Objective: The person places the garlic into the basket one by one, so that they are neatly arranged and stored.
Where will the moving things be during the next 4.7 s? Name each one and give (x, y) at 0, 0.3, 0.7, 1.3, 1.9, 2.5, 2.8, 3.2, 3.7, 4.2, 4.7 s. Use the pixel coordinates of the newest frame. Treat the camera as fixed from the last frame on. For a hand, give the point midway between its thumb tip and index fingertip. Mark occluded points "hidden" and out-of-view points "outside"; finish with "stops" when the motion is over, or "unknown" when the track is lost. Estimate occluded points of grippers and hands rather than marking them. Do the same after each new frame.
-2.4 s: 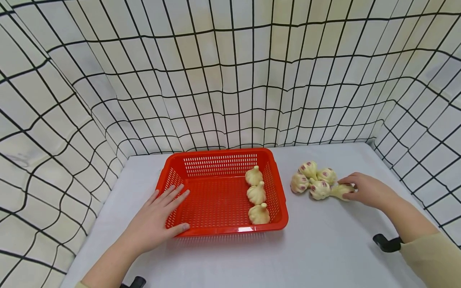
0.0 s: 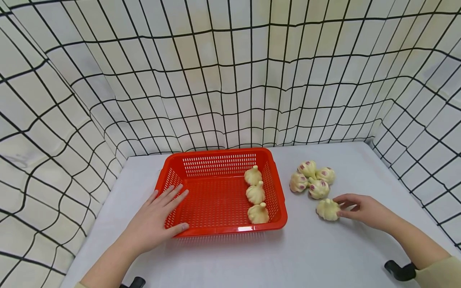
cream garlic bulb: (328, 210) (328, 210) (328, 212) (326, 212) (327, 213) (321, 199) (310, 184) (292, 169) (264, 163) (246, 164) (234, 171)
right hand: (323, 207) (324, 206) (321, 206) (315, 207) (315, 207) (313, 190) (304, 175) (286, 160) (256, 153) (236, 154) (226, 161)

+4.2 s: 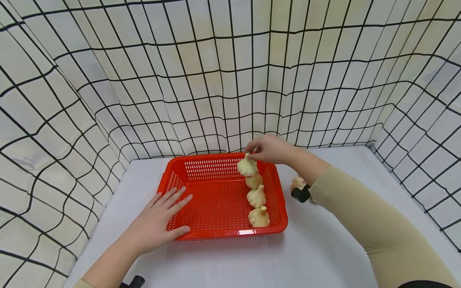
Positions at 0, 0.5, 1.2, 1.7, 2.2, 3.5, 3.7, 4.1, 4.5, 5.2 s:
cream garlic bulb: (247, 167) (235, 174) (236, 180) stops
right hand: (237, 158) (227, 164) (228, 171) (229, 171) (229, 173) (242, 160) (249, 160) (270, 167) (295, 174) (308, 188)

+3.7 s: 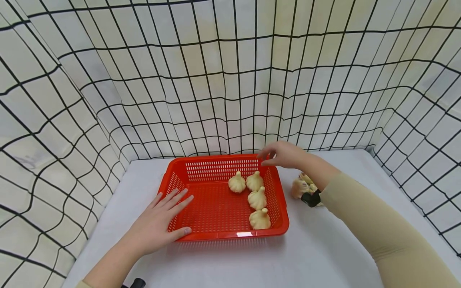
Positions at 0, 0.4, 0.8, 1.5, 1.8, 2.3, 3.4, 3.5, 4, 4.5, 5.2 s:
cream garlic bulb with purple marks: hidden (321, 195) (321, 195) (319, 196) (319, 197) (323, 204) stops
right hand: (250, 162) (272, 168) (296, 176) (309, 190) (307, 192) (309, 198) (307, 203) (308, 203) (309, 201) stops

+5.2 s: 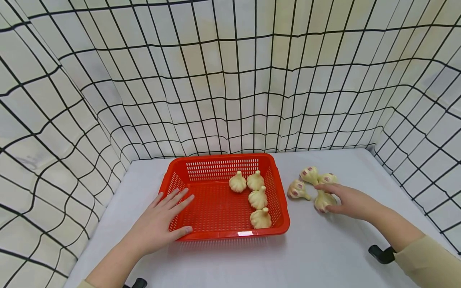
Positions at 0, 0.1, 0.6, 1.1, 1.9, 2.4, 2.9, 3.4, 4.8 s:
cream garlic bulb with purple marks: (325, 202) (325, 202) (325, 202) (325, 203) (324, 196) (312, 178) (287, 170) (260, 171) (238, 199)
right hand: (310, 198) (311, 198) (311, 194) (312, 193) (312, 186) (303, 170) (280, 161) (251, 162) (228, 190)

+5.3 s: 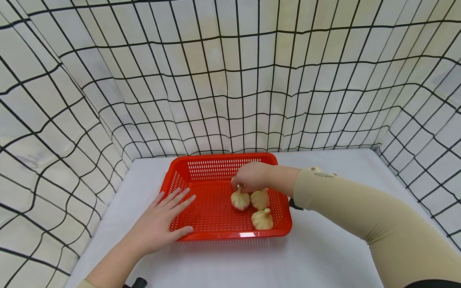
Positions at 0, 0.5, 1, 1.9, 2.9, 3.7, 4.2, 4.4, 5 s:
cream garlic bulb with pink marks: (299, 191) (299, 191) (299, 191) (299, 191) (298, 191) (299, 191) (300, 192) (303, 192) (312, 200)
right hand: (230, 192) (230, 190) (236, 177) (278, 174) (287, 188) (286, 189) (286, 190) (288, 191) (295, 198)

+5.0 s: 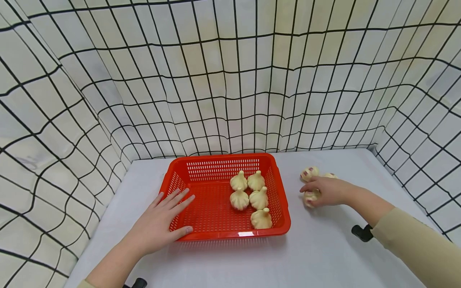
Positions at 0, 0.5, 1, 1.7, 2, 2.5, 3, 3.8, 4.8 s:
cream garlic bulb with pink marks: (310, 199) (307, 201) (304, 200) (304, 200) (305, 200) (306, 200) (305, 200) (307, 195) (279, 176)
right hand: (294, 198) (291, 200) (289, 201) (293, 198) (299, 195) (304, 194) (303, 195) (301, 187) (273, 167)

